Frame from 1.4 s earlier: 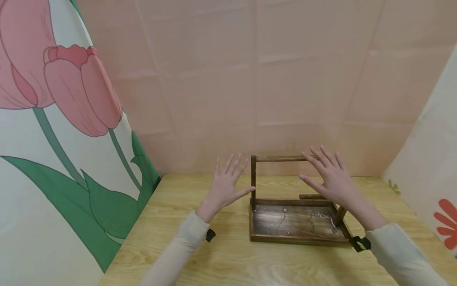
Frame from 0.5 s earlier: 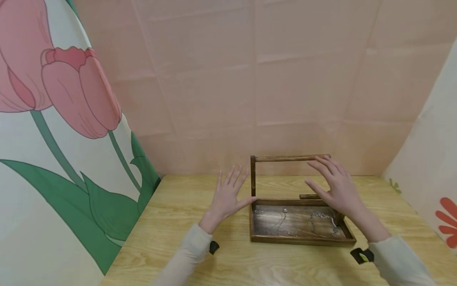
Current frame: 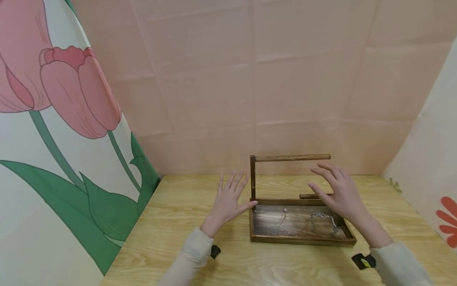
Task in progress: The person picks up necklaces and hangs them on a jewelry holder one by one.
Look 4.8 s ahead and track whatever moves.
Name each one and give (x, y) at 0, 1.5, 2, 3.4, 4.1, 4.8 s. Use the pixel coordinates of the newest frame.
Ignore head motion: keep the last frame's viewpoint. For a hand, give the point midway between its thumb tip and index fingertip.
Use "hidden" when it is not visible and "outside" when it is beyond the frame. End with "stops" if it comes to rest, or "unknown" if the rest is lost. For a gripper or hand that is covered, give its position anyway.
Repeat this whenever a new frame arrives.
right hand: (320, 177) (330, 198) (331, 206) (324, 218) (323, 219) (324, 226)

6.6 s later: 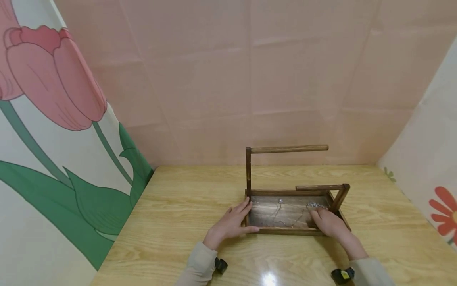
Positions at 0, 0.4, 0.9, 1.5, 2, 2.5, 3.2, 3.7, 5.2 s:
thin chain necklace with black charm: (314, 207) (314, 206) (312, 207) (311, 208) (312, 210) (312, 211) (312, 211) (311, 211) (293, 199)
right hand: (321, 210) (323, 209) (321, 207) (320, 208) (320, 205) (321, 204) (322, 203) (322, 202) (308, 178)

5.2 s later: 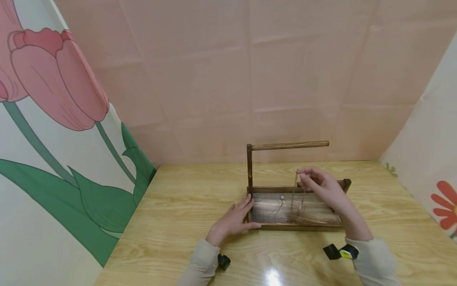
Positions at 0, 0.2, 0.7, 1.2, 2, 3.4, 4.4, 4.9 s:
thin chain necklace with black charm: (294, 195) (293, 190) (290, 179) (293, 175) (303, 171) (323, 167) (323, 162) (321, 161)
right hand: (308, 175) (306, 171) (302, 162) (304, 157) (315, 154) (336, 149) (335, 137) (333, 133)

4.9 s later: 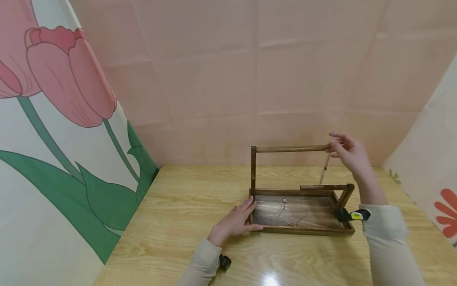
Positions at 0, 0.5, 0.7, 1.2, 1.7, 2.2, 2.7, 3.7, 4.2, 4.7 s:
thin chain necklace with black charm: (325, 164) (319, 164) (317, 164) (306, 164) (299, 165) (293, 164) (289, 165) (281, 165) (276, 164) (271, 166)
right hand: (338, 137) (332, 136) (329, 137) (317, 137) (310, 138) (303, 141) (299, 140) (289, 141) (285, 141) (279, 144)

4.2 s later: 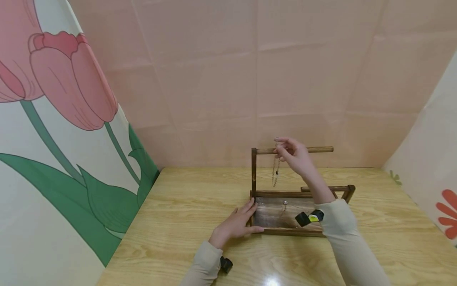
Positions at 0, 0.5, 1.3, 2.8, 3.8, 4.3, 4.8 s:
right hand: (284, 144) (279, 146) (279, 155) (278, 161) (282, 167) (282, 174) (282, 178)

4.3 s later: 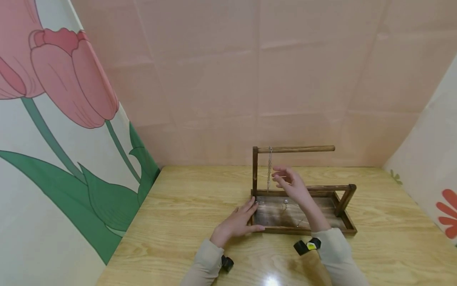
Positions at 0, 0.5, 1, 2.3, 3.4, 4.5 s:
right hand: (283, 173) (283, 177) (284, 181) (286, 195) (293, 203) (296, 214)

